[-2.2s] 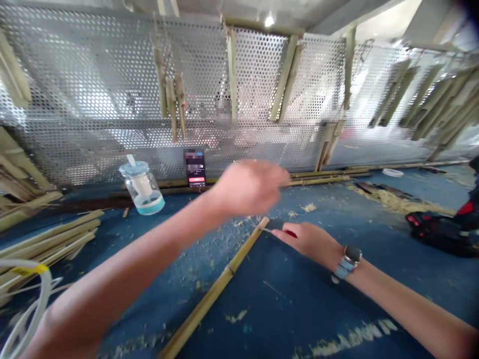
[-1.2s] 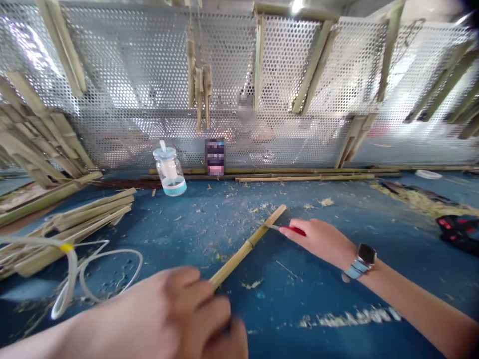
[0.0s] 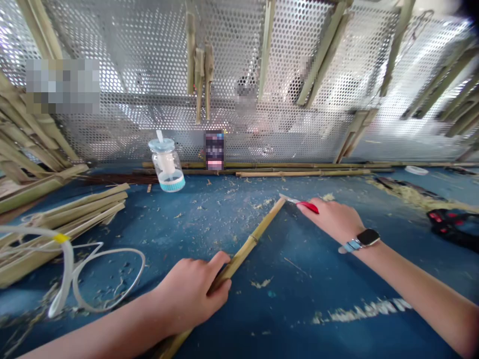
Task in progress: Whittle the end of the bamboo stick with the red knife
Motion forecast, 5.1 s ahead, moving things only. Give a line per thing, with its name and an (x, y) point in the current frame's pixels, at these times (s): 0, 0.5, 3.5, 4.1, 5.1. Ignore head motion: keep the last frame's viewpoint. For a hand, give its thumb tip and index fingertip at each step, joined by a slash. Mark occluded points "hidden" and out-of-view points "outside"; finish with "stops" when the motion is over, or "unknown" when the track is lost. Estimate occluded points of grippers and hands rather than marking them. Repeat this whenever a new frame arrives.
red-handled knife: (302, 203) (303, 210) hidden (298, 219) (299, 215)
left hand: (224, 278)/(224, 267) (225, 280)/(223, 272) (233, 284)/(224, 270) stops
right hand: (300, 204)/(313, 213) (293, 213)/(307, 223) unknown

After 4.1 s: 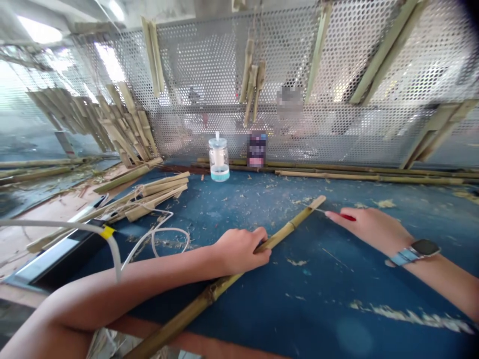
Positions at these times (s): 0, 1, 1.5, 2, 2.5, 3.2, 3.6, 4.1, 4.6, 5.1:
long bamboo stick: (262, 249) (265, 249) (263, 250) (255, 249) (256, 252) (257, 252) (256, 251) (255, 251) stops
red-handled knife: (341, 215) (343, 212) (340, 212) (329, 211) (332, 221) (329, 219) (323, 224) (334, 209) (321, 222) (321, 217)
left hand: (268, 256)/(260, 244) (269, 255)/(260, 246) (269, 256)/(259, 246) (253, 254)/(249, 251) (253, 256)/(249, 253) (254, 257)/(250, 252) (253, 256)/(249, 252) stops
right hand: (325, 213)/(349, 229) (325, 214)/(349, 228) (325, 213)/(350, 226) (317, 210)/(343, 225) (323, 215)/(349, 230) (322, 216)/(345, 228) (318, 219)/(340, 230) (322, 216)/(346, 228) (317, 218)/(340, 230) (315, 216)/(340, 230)

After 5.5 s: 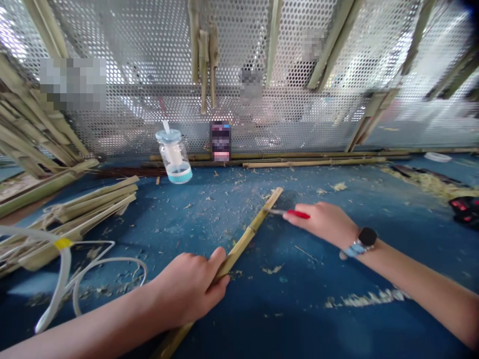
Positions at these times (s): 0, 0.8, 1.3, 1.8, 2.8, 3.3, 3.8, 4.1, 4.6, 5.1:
long bamboo stick: (224, 268) (228, 268) (231, 271) (233, 269) stops
red-handled knife: (290, 212) (290, 221) (290, 213) (301, 199) (299, 200) (299, 200) (297, 207) (298, 206) (297, 210) (305, 195)
left hand: (222, 275)/(217, 271) (222, 278)/(217, 275) (222, 286)/(220, 280) (220, 289)/(224, 282) (219, 288)/(220, 281) (219, 287)/(217, 283) (217, 286)/(219, 279) (219, 283)/(216, 279) (218, 286)/(214, 284) (218, 288)/(217, 282)
right hand: (286, 209)/(309, 219) (288, 212)/(310, 220) (287, 212)/(308, 221) (291, 206)/(313, 216) (289, 206)/(311, 216) (290, 205)/(313, 216) (291, 206)/(313, 216) (291, 206)/(313, 217) (291, 206)/(313, 216) (292, 200)/(316, 212)

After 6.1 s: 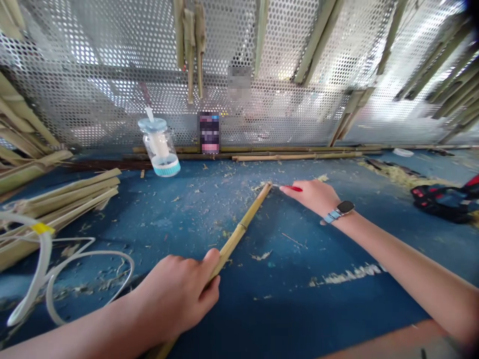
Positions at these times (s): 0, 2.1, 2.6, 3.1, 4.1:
red-handled knife: (290, 187) (300, 190) (295, 199) (296, 198) (285, 200)
right hand: (279, 188)/(301, 199) (290, 188)/(310, 202) (285, 199)/(307, 212) (287, 201)/(295, 210) (277, 210)/(291, 219)

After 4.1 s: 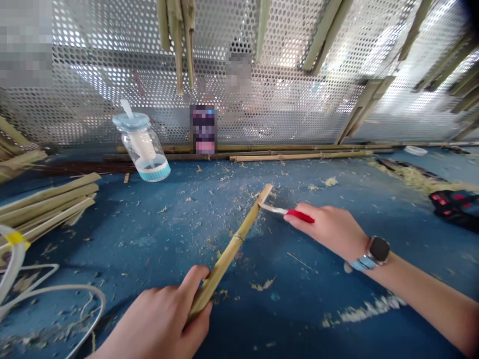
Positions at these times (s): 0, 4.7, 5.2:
red-handled knife: (291, 213) (306, 203) (304, 205)
right hand: (283, 228)/(297, 233) (304, 203)/(315, 212) (298, 207)/(316, 218)

